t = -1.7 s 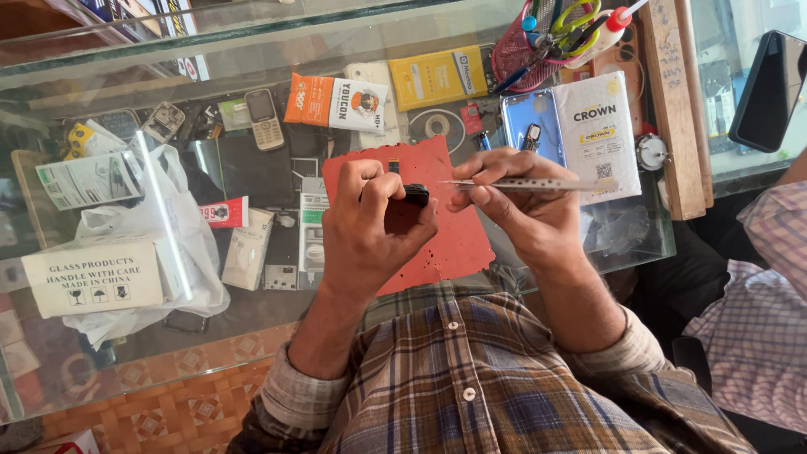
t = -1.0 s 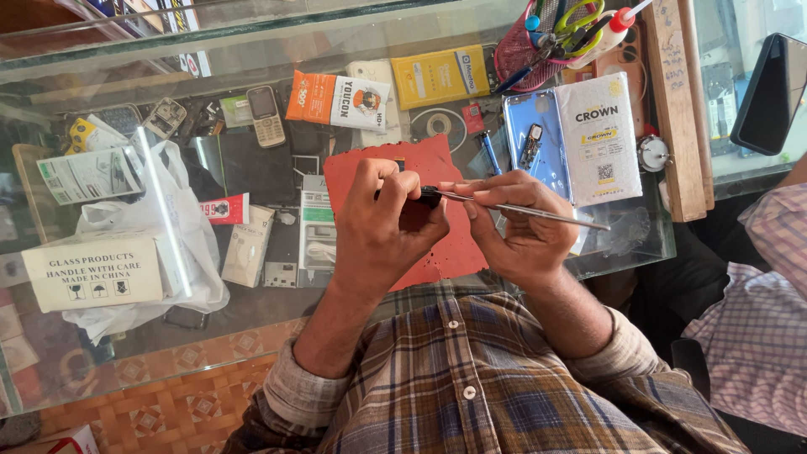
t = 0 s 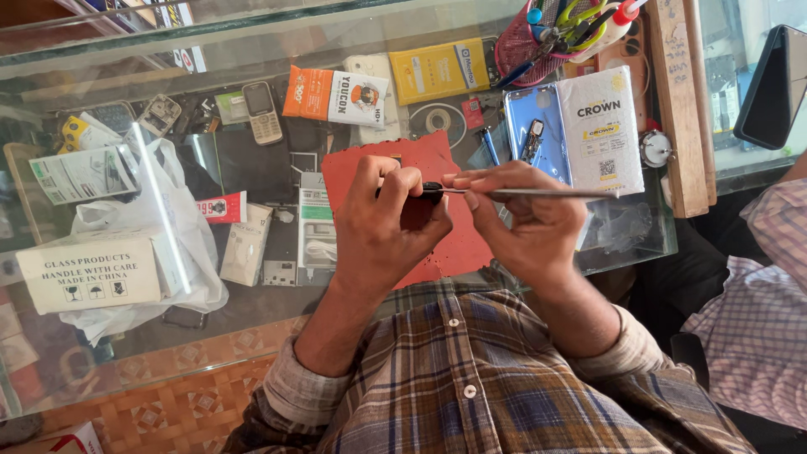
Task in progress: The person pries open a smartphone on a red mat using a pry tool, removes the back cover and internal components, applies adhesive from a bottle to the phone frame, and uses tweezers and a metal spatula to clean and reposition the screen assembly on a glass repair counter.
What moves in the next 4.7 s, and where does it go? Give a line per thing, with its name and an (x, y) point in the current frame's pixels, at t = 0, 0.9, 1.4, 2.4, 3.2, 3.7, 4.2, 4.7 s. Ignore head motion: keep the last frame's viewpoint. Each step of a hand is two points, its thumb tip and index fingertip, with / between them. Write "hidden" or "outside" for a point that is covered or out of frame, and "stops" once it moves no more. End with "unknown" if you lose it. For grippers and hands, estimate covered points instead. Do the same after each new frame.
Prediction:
smartphone body frame: (419, 202) (408, 204) (397, 201) (362, 188) (392, 203) (407, 204) (424, 197) (355, 224)
phone display panel with flex cable: (414, 212) (401, 214) (388, 209) (352, 200) (383, 208) (373, 228) (379, 225) (349, 233)
straight perforated metal pry tweezers: (530, 193) (515, 171) (503, 170) (457, 203) (421, 226) (440, 262) (450, 257) (452, 238)
left hand: (442, 198)/(415, 180) (438, 203)/(402, 186) (416, 196)/(383, 179) (323, 157)/(312, 162) (378, 225)/(369, 179) (410, 287)/(340, 226) (417, 257)/(345, 229) (334, 224)/(309, 212)
right hand: (471, 194)/(478, 183) (462, 188)/(461, 183) (445, 188)/(449, 178) (407, 218)/(408, 210) (407, 227)/(420, 209) (424, 219)/(433, 212) (429, 210)/(446, 209) (436, 213)/(439, 207)

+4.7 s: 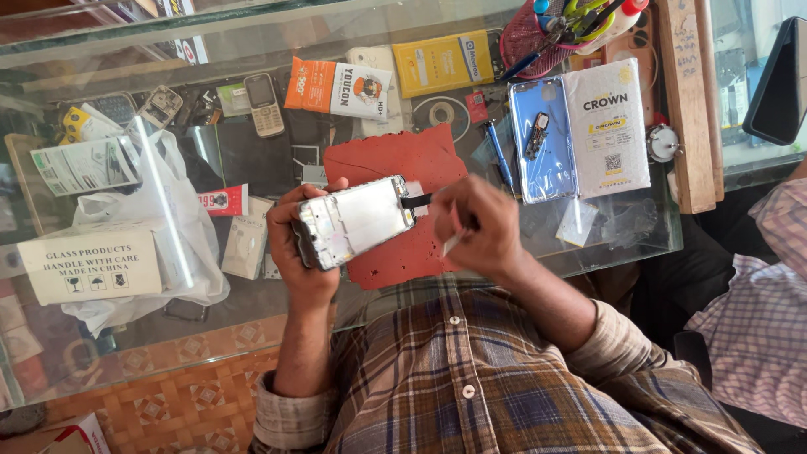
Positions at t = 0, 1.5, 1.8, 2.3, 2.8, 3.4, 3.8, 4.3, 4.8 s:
smartphone body frame: (357, 221) (381, 211) (445, 171) (471, 144) (469, 150) (465, 143) (454, 161) (450, 170) (459, 172)
phone display panel with flex cable: (351, 230) (358, 226) (376, 216) (344, 221) (342, 226) (339, 217) (355, 201) (367, 194) (384, 218)
straight perforated metal pry tweezers: (454, 236) (471, 230) (481, 234) (510, 215) (538, 196) (530, 201) (508, 217) (466, 205) (467, 215)
left hand: (336, 221)/(311, 208) (355, 222)/(347, 190) (374, 221)/(365, 187) (314, 233)/(285, 211) (317, 243)/(294, 234) (316, 256)/(300, 238) (335, 209)/(318, 183) (394, 158)/(381, 157) (383, 164)/(386, 157)
right hand: (439, 210)/(441, 205) (439, 263)/(455, 194) (465, 194)/(482, 199) (513, 150)/(513, 159) (512, 166)/(513, 166) (506, 162)/(507, 156) (490, 178)/(499, 178) (447, 184)/(459, 168) (445, 184)/(449, 172)

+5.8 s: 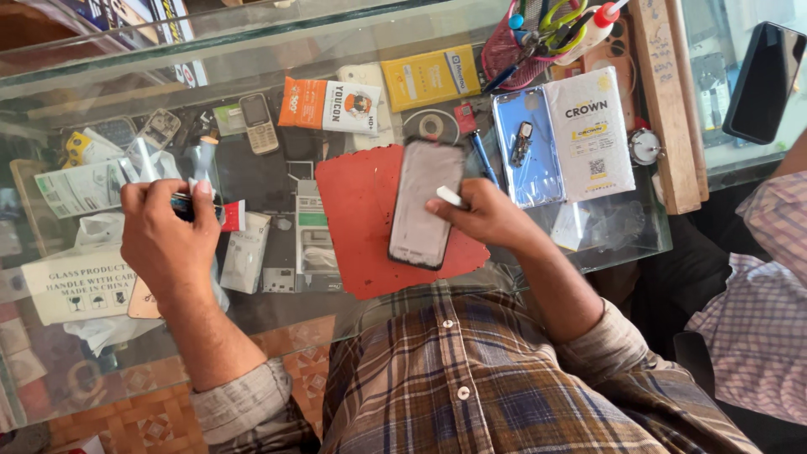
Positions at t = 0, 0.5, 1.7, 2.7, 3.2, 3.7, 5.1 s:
smartphone body frame: (426, 204) (399, 203) (389, 220) stops
straight perforated metal pry tweezers: (450, 197) (417, 185) (483, 155) stops
curved-tip metal tweezers: hidden hidden hidden (440, 169) (440, 169) (440, 169) (445, 153)
left hand: (205, 188)/(185, 192) (244, 180)/(200, 162) (382, 193)/(374, 167) (374, 188)/(367, 153) stops
right hand: (431, 206)/(462, 219) (407, 204)/(432, 171) (573, 27)/(576, 16) (459, 256)/(472, 230) outside outside (445, 170)/(461, 167)

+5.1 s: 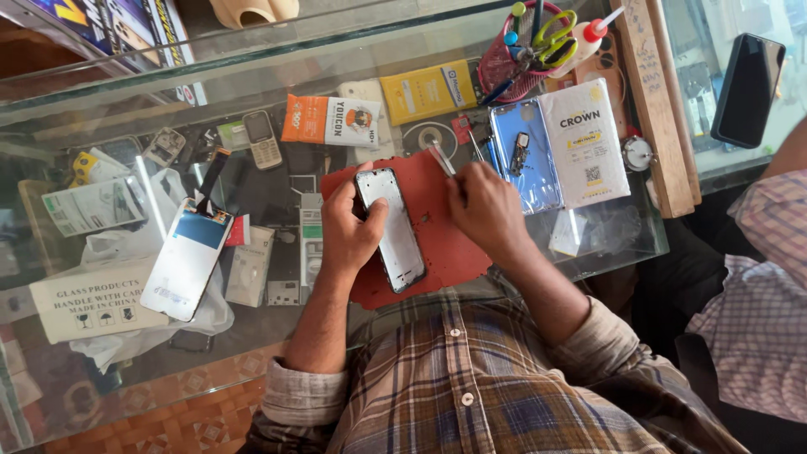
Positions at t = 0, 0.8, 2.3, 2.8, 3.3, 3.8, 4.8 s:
smartphone body frame: (391, 230) (392, 228) (392, 228) (384, 221) (371, 199) (370, 200) (375, 220)
curved-tip metal tweezers: (445, 164) (475, 160) stops
adhesive bottle with red cap: (579, 47) (650, 74) (454, 220) (476, 258) (461, 280) (473, 264) (477, 263)
left hand: (378, 198)/(370, 164) (381, 198)/(375, 170) (382, 198)/(376, 170) (373, 192)/(364, 160) (358, 183)/(336, 149) (356, 185)/(336, 151) (358, 189)/(350, 163)
right hand: (446, 181)/(461, 177) (634, 60)/(709, 32) (454, 238)/(461, 202) (476, 272)/(479, 238) (461, 296)/(461, 260) (472, 277)/(477, 243) (476, 276)/(477, 242)

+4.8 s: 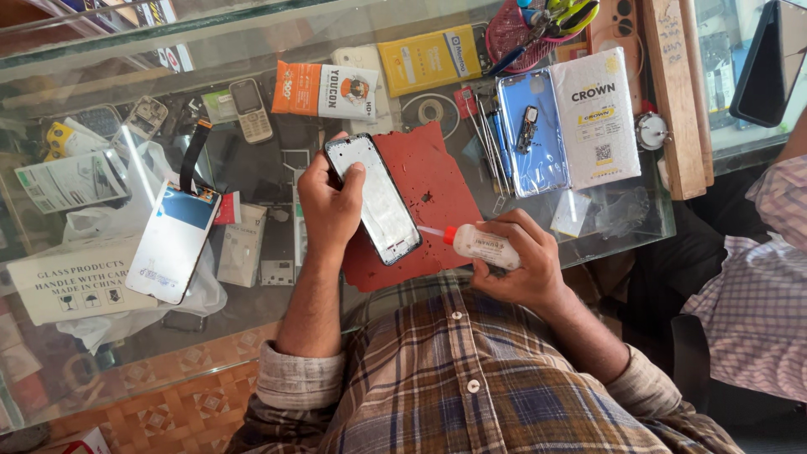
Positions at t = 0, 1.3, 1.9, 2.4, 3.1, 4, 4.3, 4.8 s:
smartphone body frame: (375, 198) (391, 217) (386, 211) (390, 209) (399, 205) stops
straight perforated metal pry tweezers: (492, 140) (492, 140) (492, 140) (492, 140) (478, 116) (487, 137) stops
curved-tip metal tweezers: (479, 135) (479, 135) (479, 135) (479, 135) (467, 120) (449, 163) (454, 158) (427, 162)
adhesive bottle with red cap: (484, 246) (461, 194) (575, 110) (604, 13) stops
left hand: (357, 165)/(348, 137) (388, 182)/(387, 154) (381, 178)/(371, 137) (385, 180)/(375, 139) (392, 178)/(377, 134) (385, 178)/(365, 133) stops
right hand: (479, 258)/(482, 222) (456, 206)/(466, 167) (557, 121)/(604, 92) (580, 17)/outside (472, 140)/(477, 141) (433, 158)/(447, 161) (440, 156)/(442, 126) (419, 157)/(408, 140)

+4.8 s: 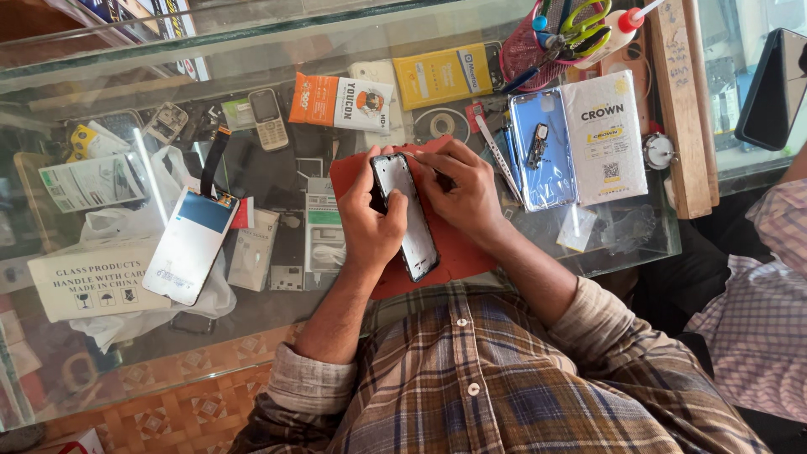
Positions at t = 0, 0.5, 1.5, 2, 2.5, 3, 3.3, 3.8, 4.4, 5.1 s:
smartphone body frame: (405, 217) (405, 217) (405, 217) (400, 213) (403, 211) (407, 216) (415, 227) (374, 194) (369, 208) (376, 212)
curved-tip metal tweezers: (435, 174) (430, 182) (433, 196) (439, 206) (441, 206) (469, 190) (465, 180) (446, 194) (421, 227) (439, 233)
left hand: (394, 192)/(377, 147) (393, 192)/(381, 148) (393, 189)/(379, 147) (387, 188)/(369, 145) (406, 201)/(350, 158) (402, 218)/(398, 178) (412, 224)/(370, 193) (415, 293)/(306, 173) (417, 296)/(334, 187) (422, 273)/(370, 181)
right hand: (427, 169)/(417, 153) (423, 173)/(411, 158) (434, 203)/(421, 184) (441, 214)/(436, 194) (440, 212)/(440, 191) (455, 199)/(453, 163) (450, 184)/(451, 173) (433, 208)/(427, 193) (410, 236)/(402, 234) (437, 244)/(433, 222)

